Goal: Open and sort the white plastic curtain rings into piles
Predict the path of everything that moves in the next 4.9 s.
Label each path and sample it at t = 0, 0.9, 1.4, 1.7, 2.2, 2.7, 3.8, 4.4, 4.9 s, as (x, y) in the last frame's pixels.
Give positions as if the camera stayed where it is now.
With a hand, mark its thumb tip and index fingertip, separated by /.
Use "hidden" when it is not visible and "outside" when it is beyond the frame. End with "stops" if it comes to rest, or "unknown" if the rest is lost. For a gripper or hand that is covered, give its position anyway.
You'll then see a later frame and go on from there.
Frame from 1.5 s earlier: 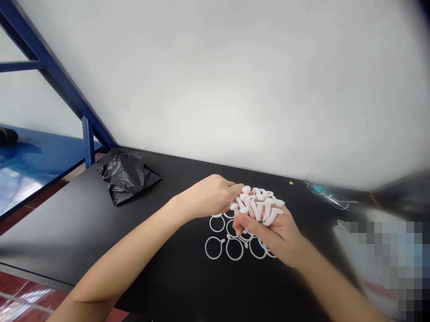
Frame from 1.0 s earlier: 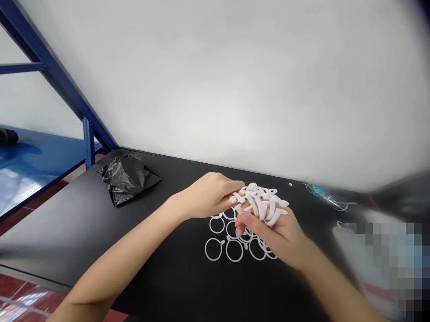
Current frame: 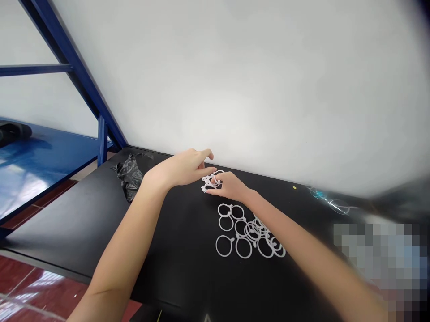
bunch of white plastic curtain rings: (233, 230) (233, 230) (233, 230) (236, 222) (236, 236) (234, 222) (268, 197) (268, 202) (264, 208)
left hand: (215, 169)/(213, 163) (223, 170)/(222, 167) (228, 221)/(232, 211) (223, 210)/(230, 206) (225, 228)/(227, 229) (223, 207)/(227, 212) (266, 188)/(268, 185) (266, 195)/(262, 195) (272, 204)/(274, 192)
right hand: (208, 191)/(217, 189) (240, 179)/(236, 180) (250, 221)/(243, 215) (248, 219)/(247, 219) (250, 241)/(250, 241) (246, 225)/(240, 221) (275, 199)/(272, 199) (279, 202)/(277, 203) (280, 204)/(275, 207)

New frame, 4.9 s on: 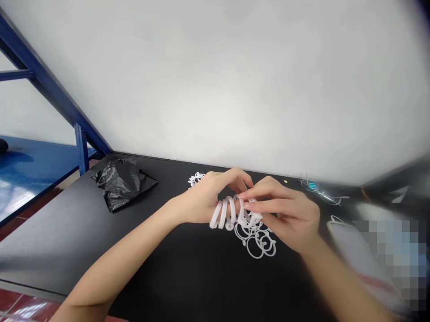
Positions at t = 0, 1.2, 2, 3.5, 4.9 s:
bunch of white plastic curtain rings: (233, 213) (230, 203) (234, 206) (232, 200) (241, 211)
left hand: (248, 207)/(250, 193) (243, 200)/(251, 199) (246, 197)/(252, 193) (253, 190)/(262, 186) (239, 213)/(262, 195)
right hand: (255, 206)/(244, 212) (244, 204)/(250, 194) (252, 189)/(251, 193) (220, 221)/(225, 210) (247, 215)/(224, 231)

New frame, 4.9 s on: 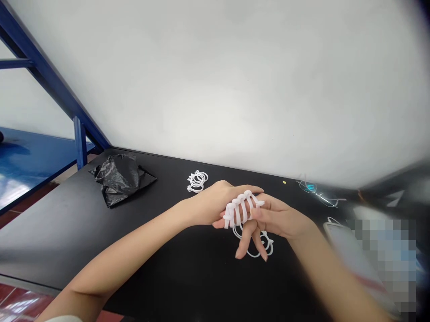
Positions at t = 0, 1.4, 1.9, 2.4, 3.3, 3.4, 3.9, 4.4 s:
bunch of white plastic curtain rings: (241, 208) (242, 207) (244, 211) (246, 200) (253, 209) (251, 207) (256, 197) (256, 199)
left hand: (239, 211)/(262, 194) (243, 206)/(249, 198) (242, 203)/(248, 201) (237, 202)/(248, 194) (241, 200)/(225, 205) (243, 199)/(226, 206) (234, 187)/(227, 194) (237, 189)/(229, 198)
right hand: (248, 212)/(224, 228) (225, 226)/(221, 229) (243, 208)/(225, 236) (227, 224)/(225, 231) (236, 223)/(230, 236) (237, 221)/(231, 235) (242, 204)/(236, 220) (242, 209)/(246, 231)

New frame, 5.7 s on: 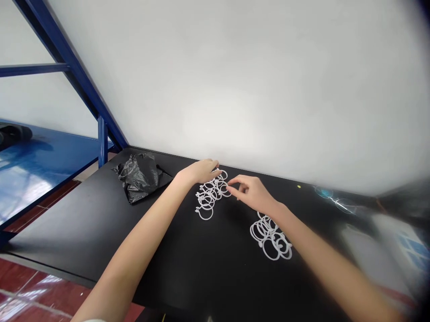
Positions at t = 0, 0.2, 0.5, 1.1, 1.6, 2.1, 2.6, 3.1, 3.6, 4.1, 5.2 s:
bunch of white plastic curtain rings: (265, 231) (265, 231) (265, 231) (263, 227) (271, 211) (277, 208) (281, 203) (275, 194) (284, 196) (285, 200) (290, 216)
left hand: (222, 171)/(218, 169) (223, 173)/(219, 170) (255, 214)/(254, 204) (250, 215)/(258, 215) (253, 199)/(258, 190) (275, 190)/(276, 193) (282, 193)/(284, 183) (291, 212)/(282, 178) (277, 169)/(297, 178) (283, 173)/(315, 193) (326, 283)/(303, 265)
right hand: (229, 189)/(229, 188) (256, 189)/(254, 189) (275, 226)/(271, 216) (268, 225)/(265, 225) (282, 213)/(269, 205) (285, 207)/(277, 205) (290, 199)/(289, 199) (291, 199)/(292, 196) (280, 204)/(277, 179) (269, 208)/(276, 209) (283, 199)/(265, 203)

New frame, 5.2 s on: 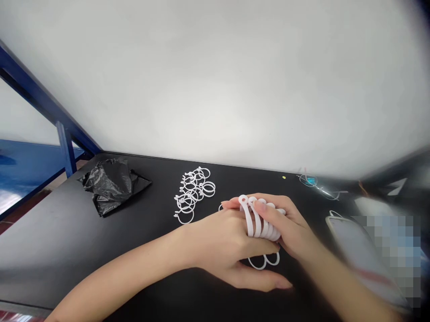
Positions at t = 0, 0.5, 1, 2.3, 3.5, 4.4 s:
bunch of white plastic curtain rings: (260, 218) (263, 218) (269, 218) (267, 204) (248, 199) (246, 192)
left hand: (294, 295)/(275, 271) (296, 286)/(298, 310) (260, 245)/(241, 222) (263, 223)/(256, 184) (251, 183)/(248, 175) (248, 178)/(260, 184)
right hand: (250, 201)/(232, 206) (276, 246)/(242, 205) unknown

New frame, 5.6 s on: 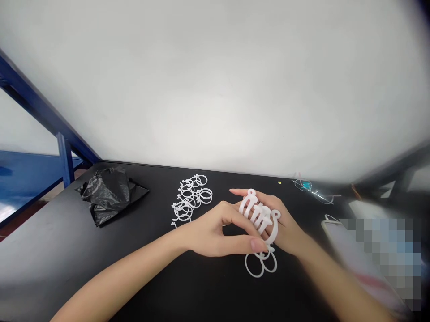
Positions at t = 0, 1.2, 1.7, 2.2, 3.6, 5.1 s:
bunch of white plastic curtain rings: (259, 216) (241, 205) (236, 200) (234, 206) (234, 208) (230, 217)
left hand: (268, 248)/(271, 262) (223, 206)/(237, 182) (216, 206)/(232, 188) (233, 207)/(235, 207) (230, 215)/(238, 216) (233, 217)/(252, 211)
right hand: (243, 215)/(231, 191) (238, 209)/(229, 190) (231, 210)/(228, 195) (239, 195)/(228, 214) (218, 226)/(223, 227) (231, 226)/(216, 243)

